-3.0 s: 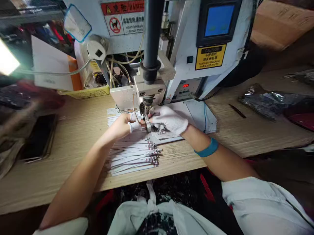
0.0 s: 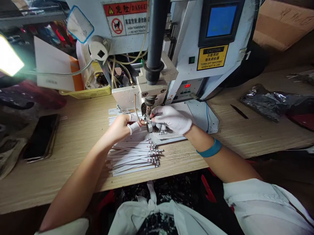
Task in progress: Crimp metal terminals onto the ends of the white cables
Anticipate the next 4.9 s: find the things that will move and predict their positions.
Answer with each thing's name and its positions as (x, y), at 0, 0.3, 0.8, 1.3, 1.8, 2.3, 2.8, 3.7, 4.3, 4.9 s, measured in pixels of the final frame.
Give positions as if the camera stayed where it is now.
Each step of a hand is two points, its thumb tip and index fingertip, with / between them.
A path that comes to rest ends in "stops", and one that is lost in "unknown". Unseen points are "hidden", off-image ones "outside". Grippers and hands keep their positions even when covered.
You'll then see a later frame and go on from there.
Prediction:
flat white cable: (138, 122) (139, 122) (139, 122) (139, 122) (140, 122) (141, 139) hidden hidden hidden hidden
left hand: (145, 125)/(140, 129) (147, 123)/(139, 130) (149, 124)/(145, 129) (146, 125)/(144, 129) (146, 125)/(144, 129) (143, 140)/(142, 142) (136, 130)/(138, 132) (146, 125)/(140, 128) (146, 125)/(140, 128) (149, 125)/(143, 129)
right hand: (150, 121)/(152, 117) (149, 122)/(151, 117) (149, 121)/(151, 118) (150, 121)/(151, 117) (149, 121)/(151, 116) (158, 122)/(156, 121) (157, 115)/(153, 115) (160, 117)/(158, 118) (148, 120)/(153, 118) (150, 122)/(151, 117)

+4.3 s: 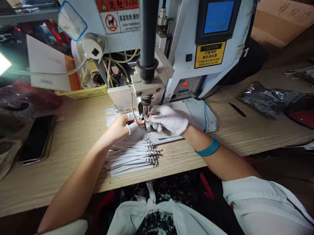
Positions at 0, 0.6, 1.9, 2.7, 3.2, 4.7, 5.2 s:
small bunch of white cables: hidden hidden hidden hidden hidden (82, 179) (80, 148)
right hand: (146, 119)/(151, 118) (148, 121)/(149, 117) (148, 120)/(151, 116) (159, 112)/(152, 112) (156, 112)/(152, 113) (112, 151)/(115, 150) (145, 145)/(146, 148)

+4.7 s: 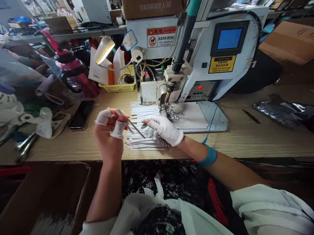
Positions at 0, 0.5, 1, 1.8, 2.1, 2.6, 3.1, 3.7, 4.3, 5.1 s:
small bunch of white cables: (130, 124) (124, 113) (129, 123) (148, 132) (150, 134) (153, 133) (158, 132) (150, 144) (133, 131) (129, 114)
flat white cable: hidden hidden hidden (179, 128) (175, 136) (177, 138) (178, 135) (190, 146) hidden hidden
left hand: (129, 114)/(122, 116) (130, 106)/(130, 107) (146, 120)/(145, 121) (149, 125)/(146, 131) (155, 118)/(150, 122) (158, 121)/(154, 124) (159, 120)/(158, 117) (137, 115)/(138, 123) (126, 124)/(130, 130) (133, 115)/(132, 117)
right hand: (141, 122)/(141, 124) (165, 122)/(164, 127) (161, 131)/(159, 128) (154, 120)/(149, 125) (154, 126)/(147, 126) (158, 124)/(154, 125) (157, 130)/(154, 132) (167, 134)/(163, 142) unknown

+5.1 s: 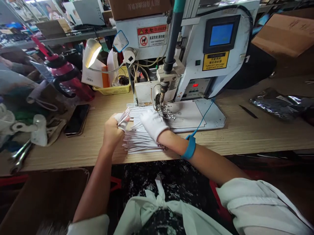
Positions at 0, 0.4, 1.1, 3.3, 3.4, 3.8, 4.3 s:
small bunch of white cables: (124, 117) (122, 109) (118, 116) (108, 134) (103, 138) (80, 132) (121, 109)
left hand: (127, 118)/(127, 120) (132, 112)/(130, 117) (135, 124)/(131, 121) (129, 140)/(120, 130) (117, 137)/(120, 133) (95, 128)/(98, 135) (125, 116)/(125, 114)
right hand: (146, 117)/(144, 119) (136, 117)/(137, 118) (130, 118)/(131, 111) (117, 142)/(110, 139) (114, 146)/(105, 141) (132, 122)/(132, 123) (137, 121)/(136, 122)

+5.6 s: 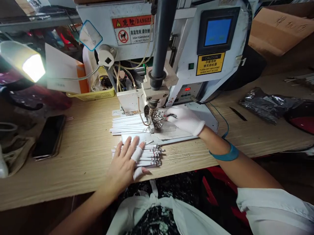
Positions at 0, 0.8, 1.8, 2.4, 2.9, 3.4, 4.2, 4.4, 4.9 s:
bundle of crimped white cables: (140, 156) (138, 168) outside hidden hidden hidden hidden hidden hidden
left hand: (147, 166)/(144, 142) (149, 178)/(145, 152) (138, 225)/(141, 218) unknown
right hand: (168, 116)/(163, 116) (177, 127)/(173, 126) (152, 199)/(156, 196) unknown

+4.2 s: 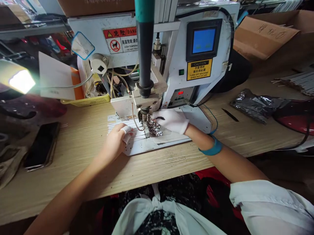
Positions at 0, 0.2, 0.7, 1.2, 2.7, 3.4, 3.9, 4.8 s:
flat white cable: hidden hidden (132, 127) (135, 128) (137, 127) (137, 160) stops
left hand: (129, 135)/(134, 136) (130, 130)/(133, 131) (125, 130)/(133, 129) (141, 131)/(136, 134) (144, 132)/(140, 134) (134, 139)/(137, 142) (131, 129)/(133, 130) (144, 132)/(138, 134)
right hand: (157, 119)/(153, 121) (151, 121)/(149, 122) (150, 123)/(152, 123) (146, 128)/(148, 123) (146, 127)/(149, 122) (158, 119)/(157, 118) (152, 121)/(151, 123) (146, 127)/(147, 124)

